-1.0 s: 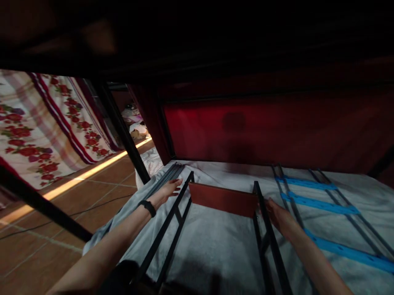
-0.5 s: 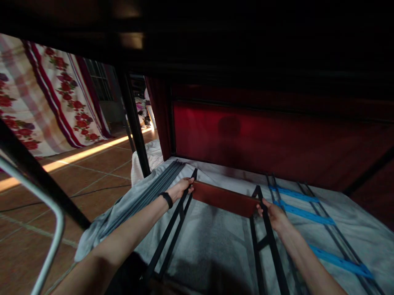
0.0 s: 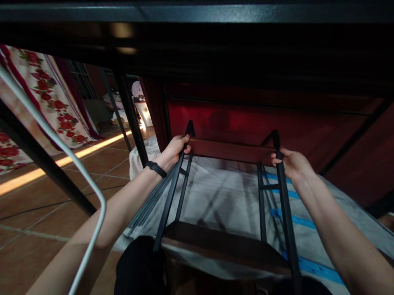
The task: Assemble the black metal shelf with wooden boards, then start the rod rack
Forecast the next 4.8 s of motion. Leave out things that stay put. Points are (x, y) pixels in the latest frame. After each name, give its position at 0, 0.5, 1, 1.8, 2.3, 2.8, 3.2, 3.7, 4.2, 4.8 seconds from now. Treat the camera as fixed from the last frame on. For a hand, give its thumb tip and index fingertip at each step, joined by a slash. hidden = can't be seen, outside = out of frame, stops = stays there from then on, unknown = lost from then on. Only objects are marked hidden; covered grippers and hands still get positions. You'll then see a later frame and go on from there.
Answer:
black metal shelf with wooden boards: (228, 195) (229, 175) (227, 184) (224, 190) stops
left hand: (190, 136)/(189, 140) (185, 143)/(188, 142) (183, 170)/(188, 164) (167, 183)/(172, 180) (169, 181)/(170, 183) (171, 181)/(171, 180) (170, 181)/(167, 179) (170, 182)/(168, 180) (173, 182)/(172, 180) (175, 184)/(173, 181)
right hand: (278, 148)/(281, 149) (299, 152)/(285, 154) (304, 184)/(286, 182) (297, 193)/(295, 193) (297, 196)/(295, 200) (298, 195)/(294, 196) (295, 193)/(292, 200) (295, 193)/(295, 199) (299, 193)/(295, 199) (296, 192)/(298, 200)

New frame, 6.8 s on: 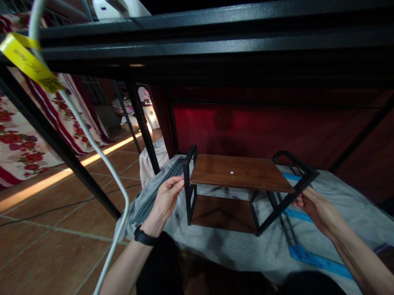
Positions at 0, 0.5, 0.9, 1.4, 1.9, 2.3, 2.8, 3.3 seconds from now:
left hand: (185, 182)/(183, 179) (183, 180)/(182, 179) (183, 181)/(182, 179) (180, 180)/(180, 180) (180, 181)/(180, 180) (180, 175)/(180, 175) (188, 156)/(188, 152) (183, 163)/(182, 164)
right hand: (298, 188)/(301, 197) (296, 188)/(298, 195) (297, 188)/(298, 196) (296, 189)/(296, 193) (296, 188)/(297, 195) (299, 187)/(298, 194) (282, 166)/(278, 165) (281, 169)/(280, 170)

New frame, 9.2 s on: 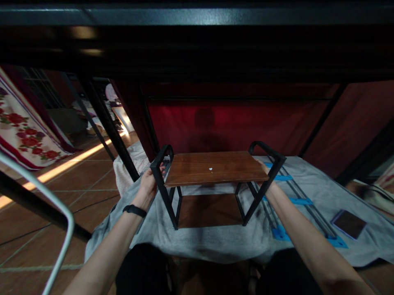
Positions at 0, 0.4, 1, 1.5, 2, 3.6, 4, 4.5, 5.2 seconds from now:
left hand: (165, 169)/(163, 166) (165, 164)/(162, 158) (167, 155)/(166, 155) (164, 155)/(165, 155) (164, 174)/(165, 173) (177, 227)/(172, 229) stops
right hand: (254, 158)/(251, 162) (256, 153)/(255, 153) (248, 151)/(247, 152) (252, 157)/(251, 155) unknown

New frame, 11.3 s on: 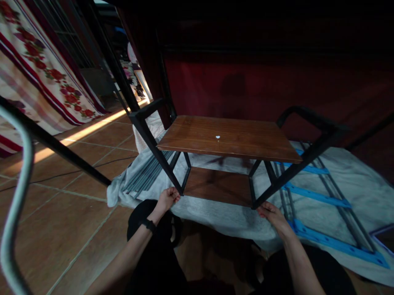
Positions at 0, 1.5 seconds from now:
left hand: (181, 192)/(178, 196) (174, 198)/(177, 199)

